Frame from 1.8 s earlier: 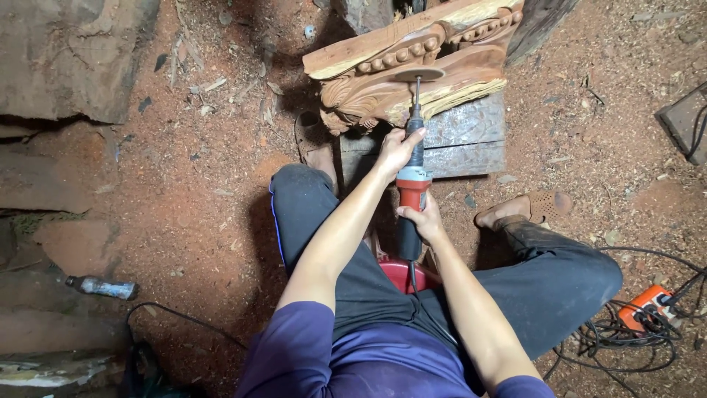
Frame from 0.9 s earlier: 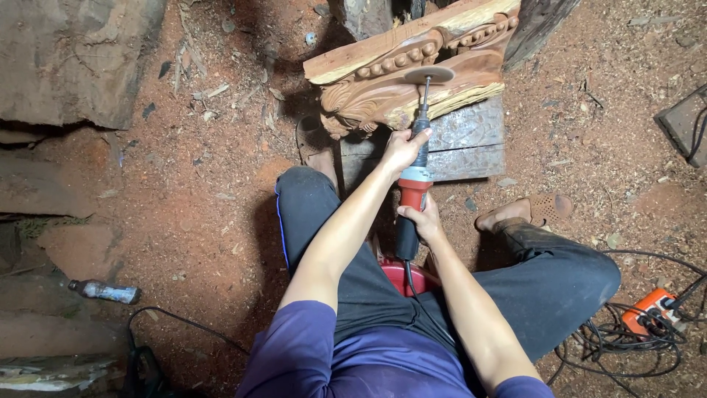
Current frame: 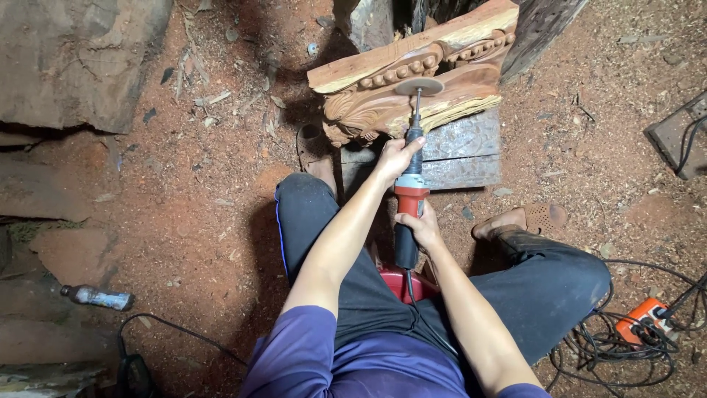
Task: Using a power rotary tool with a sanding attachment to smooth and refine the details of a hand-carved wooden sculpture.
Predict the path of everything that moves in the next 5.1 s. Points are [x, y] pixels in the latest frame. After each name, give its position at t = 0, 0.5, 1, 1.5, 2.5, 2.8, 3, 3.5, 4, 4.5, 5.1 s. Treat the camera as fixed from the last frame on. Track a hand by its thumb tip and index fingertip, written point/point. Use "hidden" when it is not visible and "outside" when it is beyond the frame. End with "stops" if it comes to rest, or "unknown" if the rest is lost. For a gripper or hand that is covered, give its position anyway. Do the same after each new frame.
red and black rotary sander: [411, 190] [413, 190] [408, 190] [408, 188] [413, 193] [410, 193] [408, 189] [408, 188] [422, 188] [438, 188] [451, 190]
left hand: [426, 142]/[422, 153] [437, 143]/[431, 154] [422, 143]/[420, 153] [425, 141]/[421, 153] [428, 145]/[427, 147] [430, 148]/[425, 156] [420, 139]/[416, 149] [419, 138]/[416, 147] [434, 142]/[429, 150] [462, 142]/[455, 151] [462, 146]/[450, 154]
right hand: [397, 216]/[407, 202] [395, 214]/[406, 202] [393, 217]/[405, 203] [393, 216]/[404, 204] [396, 219]/[408, 201] [394, 217]/[405, 205] [395, 215]/[406, 203] [397, 217]/[407, 204] [410, 216]/[419, 204] [417, 216]/[427, 201] [434, 218]/[446, 200]

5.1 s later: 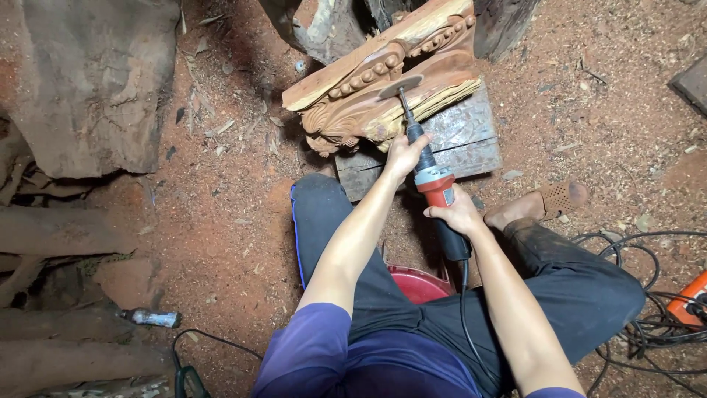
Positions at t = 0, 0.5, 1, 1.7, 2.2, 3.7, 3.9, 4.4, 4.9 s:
red and black rotary sander: [435, 181] [444, 175] [454, 172] [436, 178] [436, 174] [444, 172] [446, 171] [444, 166] [450, 168]
left hand: [435, 137]/[428, 146] [449, 128]/[442, 136] [465, 124]/[453, 126] [434, 130]/[429, 137] [446, 128]/[438, 136] [449, 126]/[440, 128] [452, 124]/[442, 127] [459, 120]/[450, 121] [452, 126]/[443, 131]
right hand: [423, 212]/[436, 192] [431, 206]/[443, 190] [436, 201]/[451, 184] [422, 209]/[436, 190] [421, 205]/[434, 190] [427, 201]/[441, 185] [428, 201]/[442, 185] [425, 193]/[442, 177] [434, 195]/[453, 174]

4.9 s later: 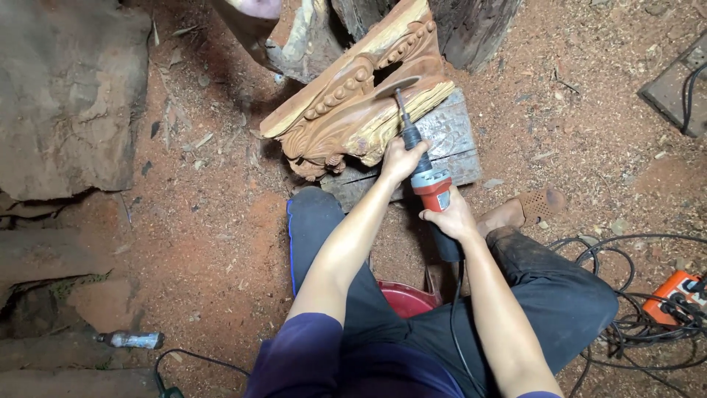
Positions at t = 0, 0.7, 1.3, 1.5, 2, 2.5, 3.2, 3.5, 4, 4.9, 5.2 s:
red and black rotary sander: [432, 185] [439, 171] [446, 180] [451, 174] [454, 164] [452, 161] [454, 162] [456, 163] [460, 160] [460, 165] [462, 165]
left hand: [432, 145]/[424, 148] [450, 130]/[438, 134] [444, 137]/[443, 146] [445, 131]/[437, 139] [442, 123]/[431, 126] [446, 120]/[435, 125] [448, 121]/[437, 128] [446, 126]/[434, 129] [451, 121]/[439, 126] [444, 130]/[435, 135] [444, 126]/[435, 131]
right hand: [417, 212]/[435, 189] [419, 201]/[438, 181] [425, 210]/[447, 183] [441, 208]/[464, 180] [447, 196]/[466, 171] [442, 192]/[462, 170] [441, 192]/[459, 169] [446, 193]/[464, 168] [449, 191]/[467, 168] stops

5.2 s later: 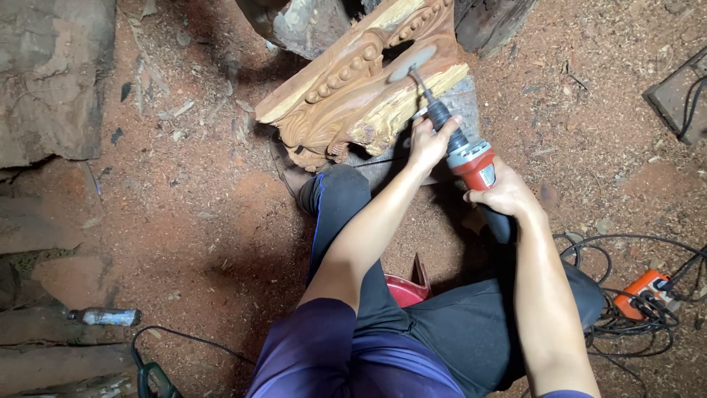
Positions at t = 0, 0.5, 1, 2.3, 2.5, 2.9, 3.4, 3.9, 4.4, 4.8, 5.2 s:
red and black rotary sander: [472, 163] [447, 178] [403, 197] [387, 207] [391, 210] [387, 205] [381, 205] [380, 208] [379, 202] [383, 203] [390, 198]
left hand: [457, 119]/[444, 121] [446, 131]/[438, 138] [404, 151]/[397, 156] [387, 165]/[387, 167] [394, 168]/[394, 168] [379, 162]/[383, 169] [385, 160]/[384, 166] [381, 164]/[378, 167] [381, 160]/[378, 163] [384, 160]/[380, 165] [389, 156]/[383, 160]
right hand: [460, 195]/[473, 167] [432, 209]/[454, 183] [378, 232]/[424, 167] [355, 245]/[382, 177] [363, 248]/[386, 178] [362, 246]/[386, 175] [354, 240]/[387, 179] [354, 243]/[384, 182] [356, 236]/[387, 177] [362, 242]/[390, 179] [370, 236]/[400, 175]

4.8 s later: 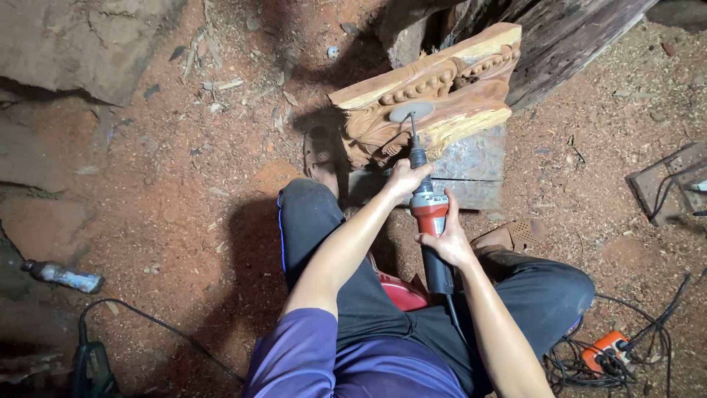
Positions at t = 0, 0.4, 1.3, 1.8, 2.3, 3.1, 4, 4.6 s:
red and black rotary sander: [430, 208] [439, 204] [458, 196] [466, 199] [468, 198] [458, 200] [451, 205] [438, 206]
left hand: [438, 170]/[427, 176] [448, 166]/[434, 171] [469, 159]/[452, 164] [474, 162]/[458, 169] [476, 162]/[459, 167] [464, 163]/[449, 170] [453, 167]/[441, 174] [441, 168]/[430, 173]
right hand: [410, 236]/[444, 187] [419, 232]/[453, 185] [439, 225]/[473, 178] [453, 230]/[480, 176] [453, 226]/[485, 176] [442, 228]/[474, 178] [436, 235]/[463, 182] [425, 236]/[452, 185]

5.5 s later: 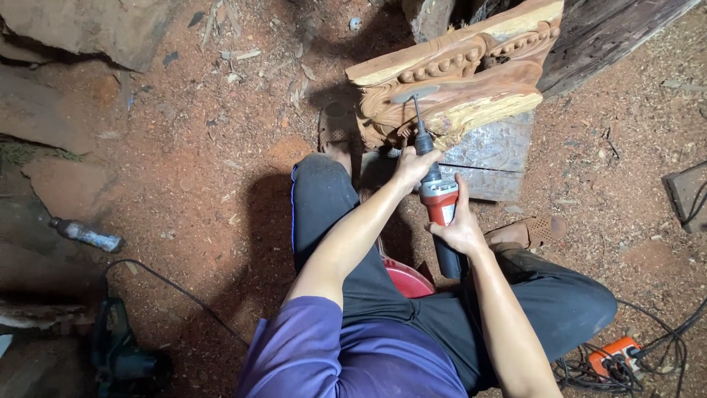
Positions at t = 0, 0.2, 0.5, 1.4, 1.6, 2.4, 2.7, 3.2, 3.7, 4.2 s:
red and black rotary sander: [440, 196] [437, 198] [436, 199] [449, 198] [448, 195] [435, 211] [434, 213] [462, 198] stops
left hand: [444, 158]/[434, 160] [439, 161]/[431, 161] [437, 162]/[429, 162] [454, 158]/[443, 162] [455, 156]/[446, 161] [440, 171]/[434, 179] [441, 172]/[436, 179] [470, 152]/[463, 163] [471, 158]/[461, 171] [471, 161]/[461, 173]
right hand: [422, 226]/[455, 174] [422, 228]/[453, 176] [421, 229]/[451, 177] [426, 228]/[465, 175] [427, 227]/[467, 174] [411, 244]/[449, 186] [412, 243]/[449, 187] [433, 224]/[477, 172] [439, 226]/[476, 171] [441, 229]/[477, 171]

